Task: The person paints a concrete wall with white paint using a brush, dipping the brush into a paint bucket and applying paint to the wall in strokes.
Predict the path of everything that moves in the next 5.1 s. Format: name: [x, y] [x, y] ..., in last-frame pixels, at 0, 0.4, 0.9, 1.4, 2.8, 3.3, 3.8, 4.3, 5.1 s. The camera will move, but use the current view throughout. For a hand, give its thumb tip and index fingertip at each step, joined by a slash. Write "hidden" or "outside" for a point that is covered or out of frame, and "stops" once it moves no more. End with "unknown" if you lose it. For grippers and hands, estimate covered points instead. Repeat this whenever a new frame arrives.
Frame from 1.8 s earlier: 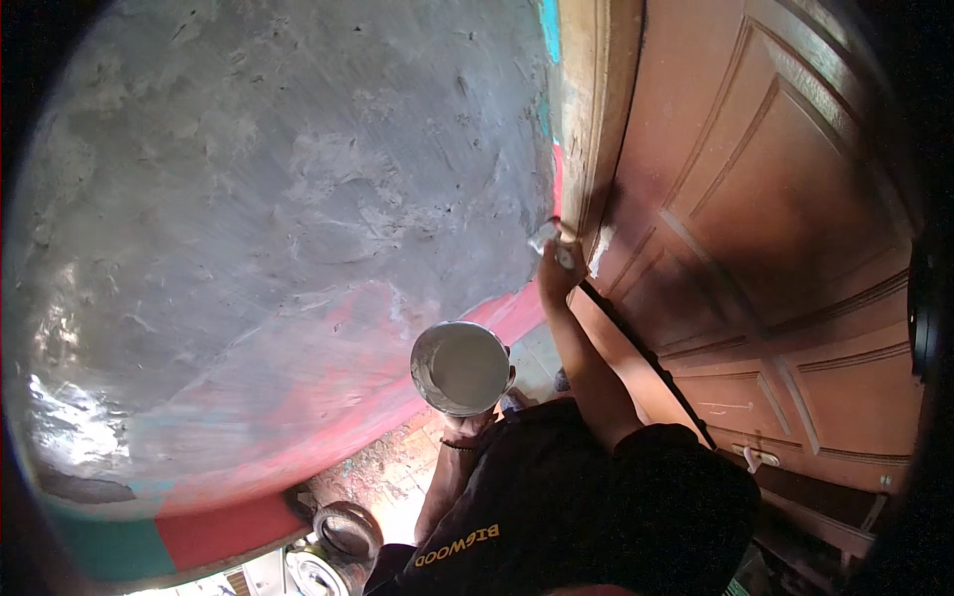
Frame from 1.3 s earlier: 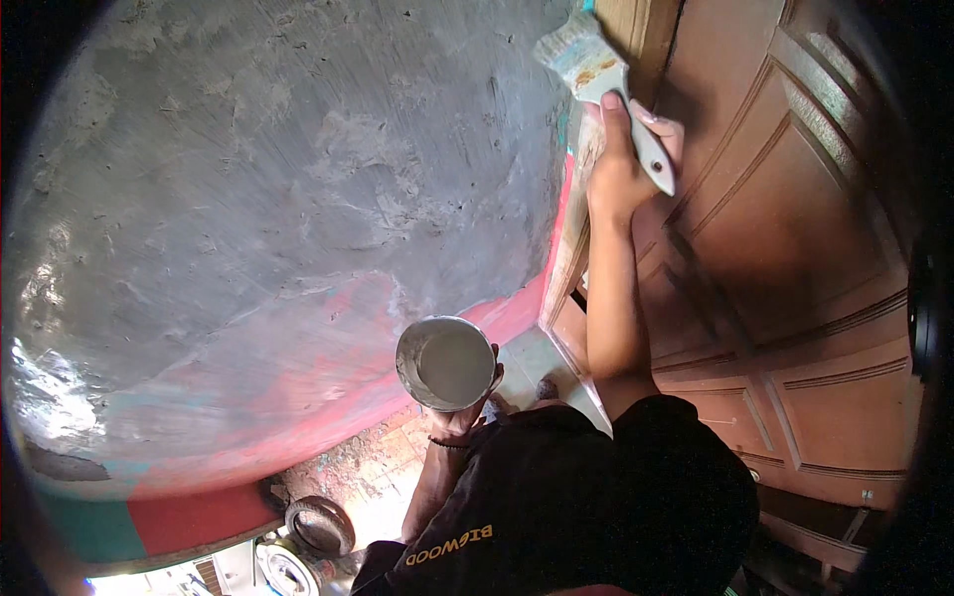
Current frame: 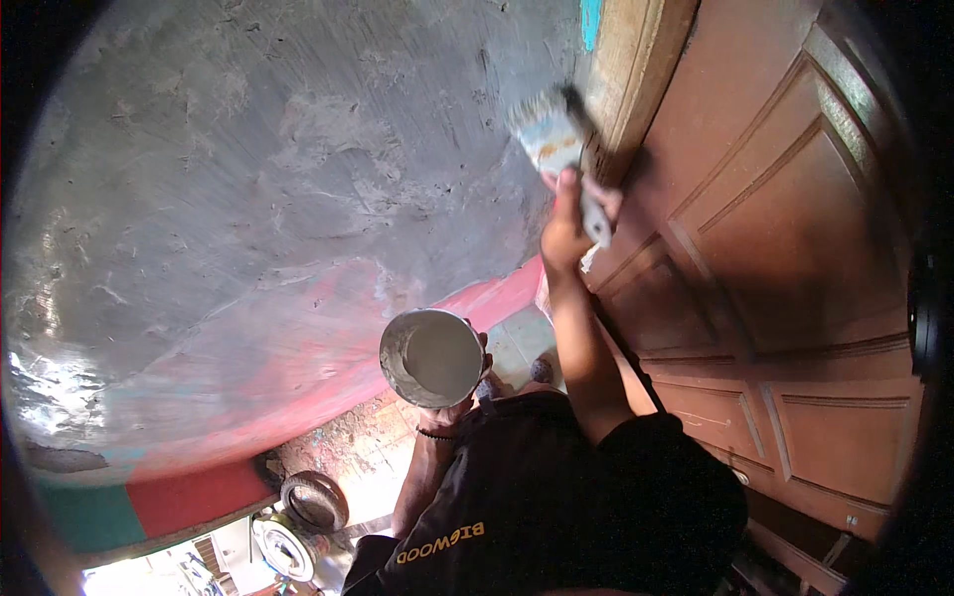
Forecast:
white-handled paintbrush: [562, 161] [538, 274] [556, 201] [541, 235] [546, 237] [533, 273] [522, 232] [533, 285] [555, 223]
small paint bucket: [432, 359] [417, 367] [407, 363] [404, 365] [421, 368] [418, 376] [426, 381] [417, 400] [431, 384]
left hand: [414, 352]/[448, 327] [410, 357]/[439, 334] [398, 355]/[428, 328] [403, 355]/[426, 328] [413, 357]/[442, 332] [413, 364]/[440, 338] [423, 372]/[447, 344] [409, 394]/[433, 365] [424, 368]/[453, 348]
right hand: [567, 173]/[584, 189] [539, 265]/[545, 274] [559, 204]/[573, 208] [544, 245]/[550, 251] [549, 245]/[556, 244] [532, 270]/[538, 274] [528, 247]/[537, 252] [521, 280]/[526, 286] [564, 247]/[571, 252]

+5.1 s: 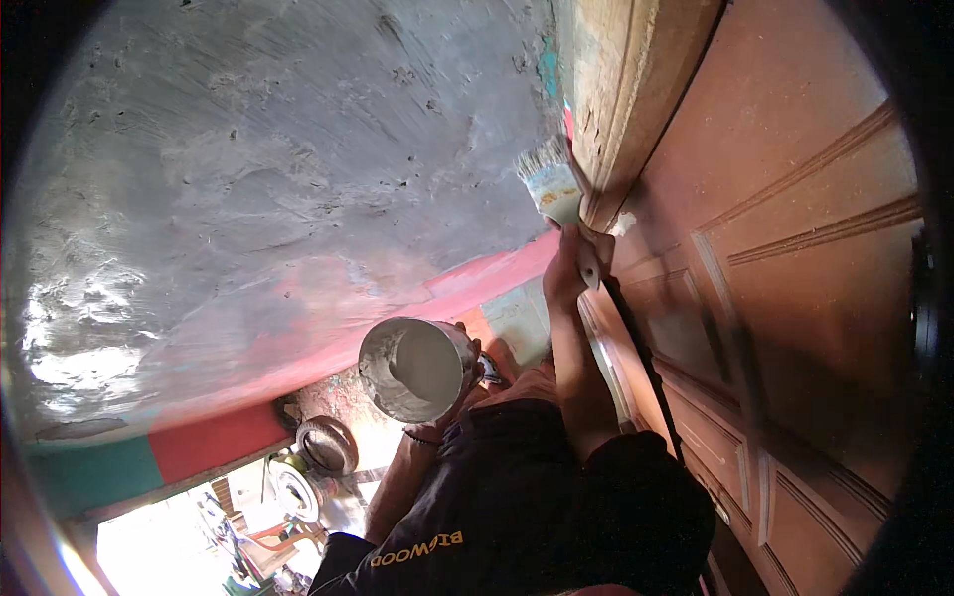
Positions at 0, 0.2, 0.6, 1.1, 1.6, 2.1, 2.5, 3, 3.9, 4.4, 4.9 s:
white-handled paintbrush: [562, 206] [564, 233] [559, 251] [548, 210] [547, 248] [542, 245] [493, 267] [389, 378] [387, 361] [437, 351] [420, 363]
small paint bucket: [414, 370] [413, 377] [395, 372] [395, 383] [396, 395] [391, 386] [403, 363] [449, 346] [443, 352] [440, 355] [424, 361]
left hand: [409, 352]/[442, 333] [420, 357]/[440, 336] [389, 360]/[425, 332] [434, 373]/[437, 344] [392, 374]/[419, 349] [409, 375]/[420, 343] [446, 357]/[446, 326] [392, 351]/[436, 322] unknown
right hand: [570, 235]/[578, 242] [563, 241]/[571, 244] [556, 243]/[560, 250] [560, 228]/[569, 236] [549, 250]/[556, 254] [544, 239]/[547, 247] [501, 274]/[515, 262] [399, 374]/[399, 359] [389, 370]/[386, 357] [442, 341]/[456, 319] [424, 355]/[440, 337]

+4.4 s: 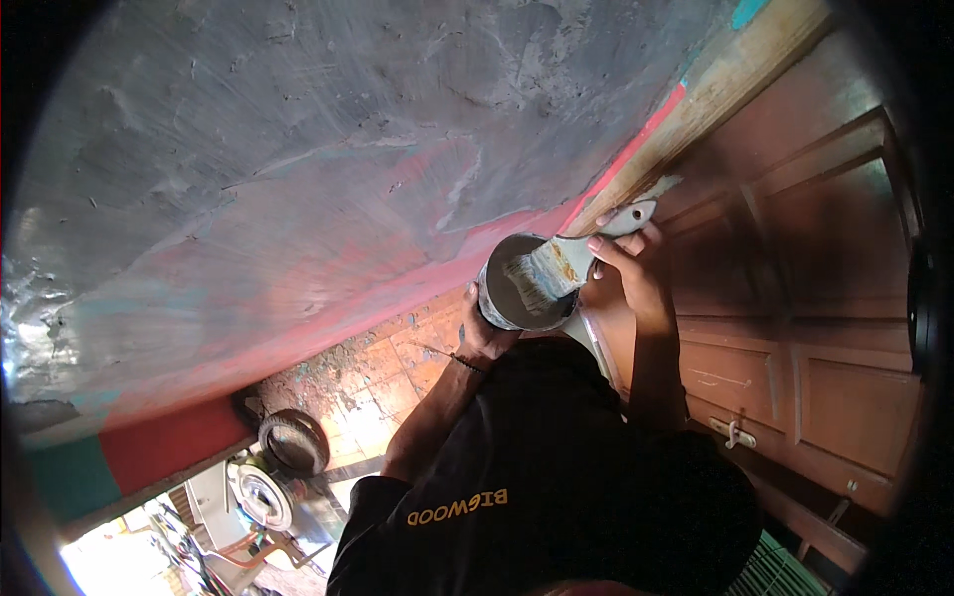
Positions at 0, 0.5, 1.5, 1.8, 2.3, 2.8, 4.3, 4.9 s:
white-handled paintbrush: [578, 253] [557, 268] [456, 299] [536, 248] [566, 256] [603, 233] [629, 158] [567, 235]
small paint bucket: [529, 283] [509, 292] [485, 292] [492, 288] [493, 287] [472, 265] [474, 271] [471, 293]
left hand: [469, 284]/[511, 264] [448, 287]/[493, 270] [431, 284]/[480, 275] [431, 282]/[483, 269] [448, 272]/[492, 263] [533, 289]/[527, 250] [482, 248]/[500, 226] [465, 263]/[500, 245]
right hand: [592, 239]/[599, 222] [572, 254]/[580, 240] [464, 301]/[456, 286] [544, 241]/[553, 224] [599, 259]/[599, 252] [615, 247]/[612, 247] [639, 178]/[644, 178] [575, 236]/[577, 238]

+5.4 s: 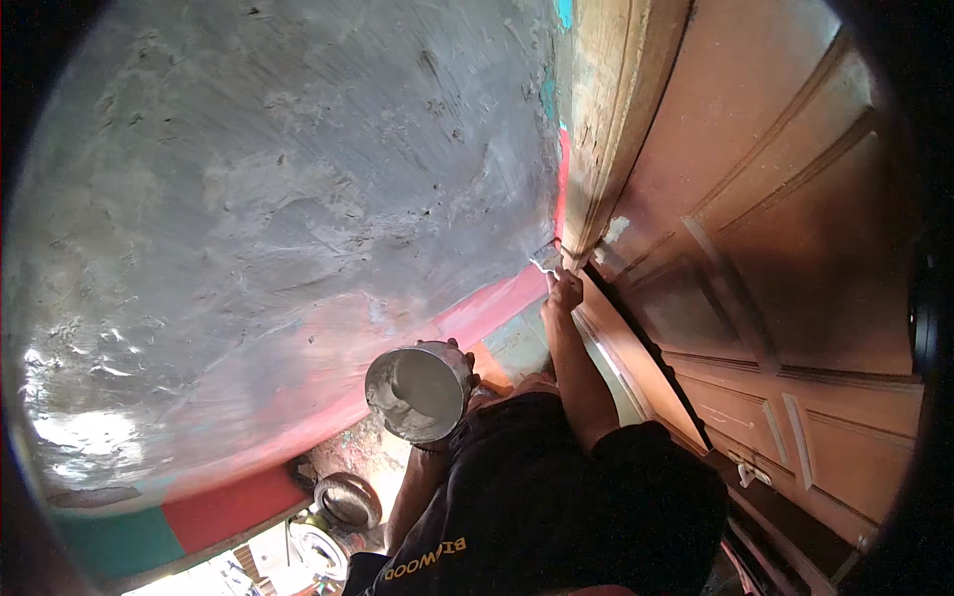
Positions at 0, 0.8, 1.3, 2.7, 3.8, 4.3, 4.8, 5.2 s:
white-handled paintbrush: [549, 268] [614, 61] [579, 188] outside [576, 167] [579, 90] [569, 215] [598, 114]
small paint bucket: [417, 392] [426, 363] [416, 374] [421, 375] [424, 373] [414, 370] [404, 364] [413, 361]
left hand: [433, 373]/[435, 348] [400, 359]/[438, 336] [469, 384]/[447, 347] [398, 360]/[438, 344] [400, 362]/[433, 342] [393, 357]/[434, 338] [394, 349]/[423, 329] [400, 356]/[429, 335]
right hand: [557, 268]/[562, 270] [654, 100]/[649, 89] [594, 213]/[597, 198] [579, 5]/[601, 26] [564, 189]/[581, 206] [575, 116]/[593, 133] [564, 227]/[570, 224] [588, 142]/[613, 158]

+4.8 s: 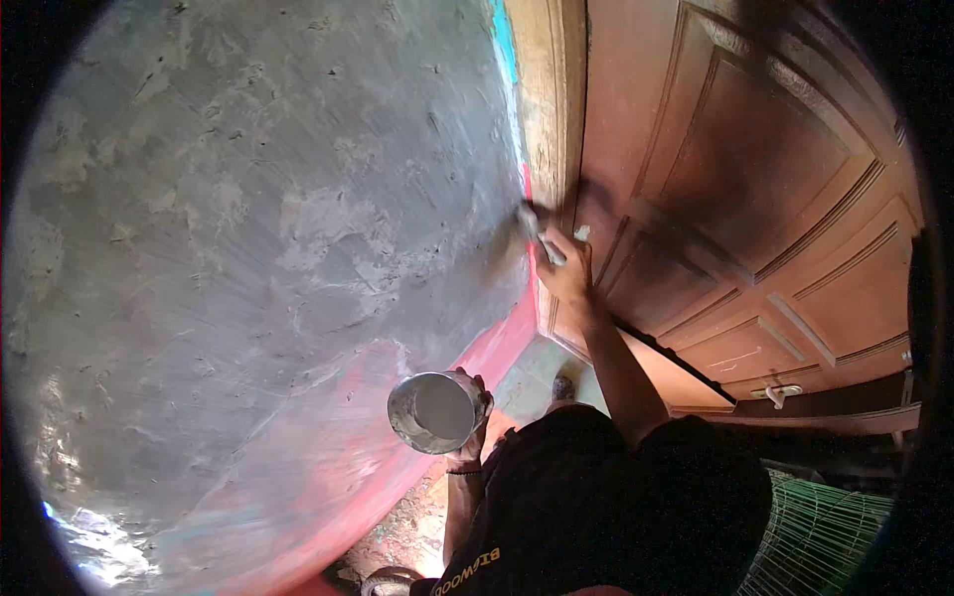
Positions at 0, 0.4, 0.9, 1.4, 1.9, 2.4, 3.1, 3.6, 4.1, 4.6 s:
white-handled paintbrush: [540, 234] [545, 136] [533, 276] [534, 312] [539, 274] [538, 210] [535, 287] [536, 291] [535, 271] [532, 324]
small paint bucket: [434, 413] [440, 409] [446, 414] [443, 437] [446, 417] [443, 413] [432, 441] [443, 440] [443, 433] [449, 433]
left hand: [420, 402]/[442, 375] [427, 408]/[448, 381] [435, 395]/[448, 368] [435, 418]/[448, 391] [441, 403]/[448, 376] [445, 394]/[458, 372] [418, 413]/[448, 385] [424, 414]/[452, 389] [429, 400]/[458, 375] [433, 404]/[458, 378]
right hand: [539, 245]/[542, 240] [544, 158]/[564, 163] [537, 286]/[545, 289] [536, 305]/[541, 308] [534, 282]/[540, 284] [538, 235]/[551, 233] [533, 301]/[535, 294] [535, 298]/[534, 291] [533, 296]/[535, 285] [531, 325]/[536, 324]

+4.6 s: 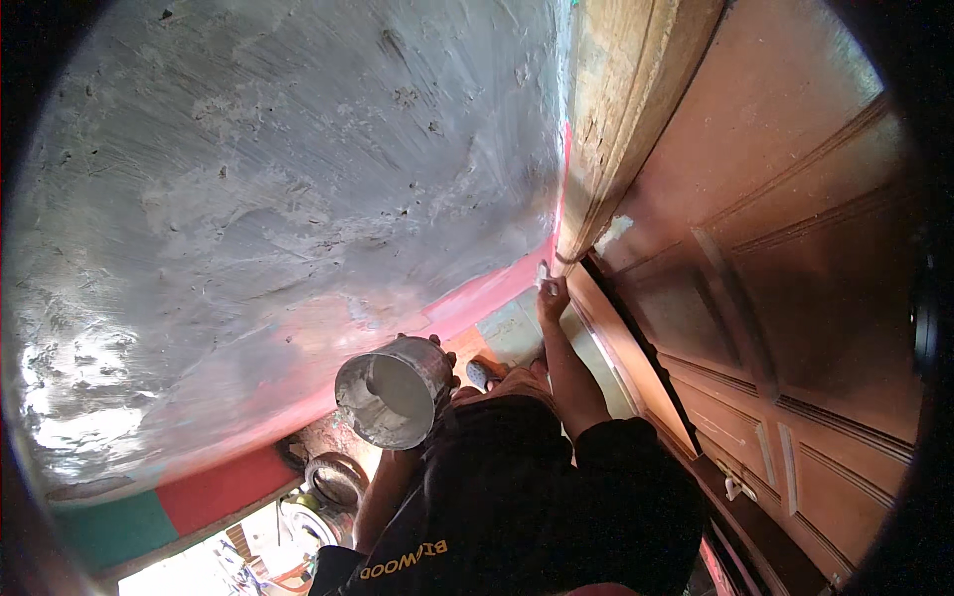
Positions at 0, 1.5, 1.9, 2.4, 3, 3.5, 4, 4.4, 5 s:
white-handled paintbrush: [544, 279] [551, 255] [553, 265] [562, 260] [566, 279] [548, 264] [556, 277] [561, 266] [557, 282]
small paint bucket: [391, 395] [380, 401] [387, 398] [370, 404] [387, 393] [368, 404] [383, 392] [381, 396] [391, 413]
left hand: [386, 358]/[421, 339] [392, 372]/[419, 356] [392, 369]/[412, 347] [368, 377]/[381, 350] [387, 364]/[408, 342] [374, 372]/[404, 353] [387, 355]/[425, 344] [378, 363]/[413, 342] [381, 391]/[401, 358]
right hand: [543, 279]/[548, 281] [550, 265]/[552, 266] [542, 274]/[546, 274] [567, 264]/[571, 263] [572, 290]/[575, 284] [555, 269]/[557, 269] [561, 286]/[567, 284] [567, 281]/[571, 278] [564, 289]/[564, 285]

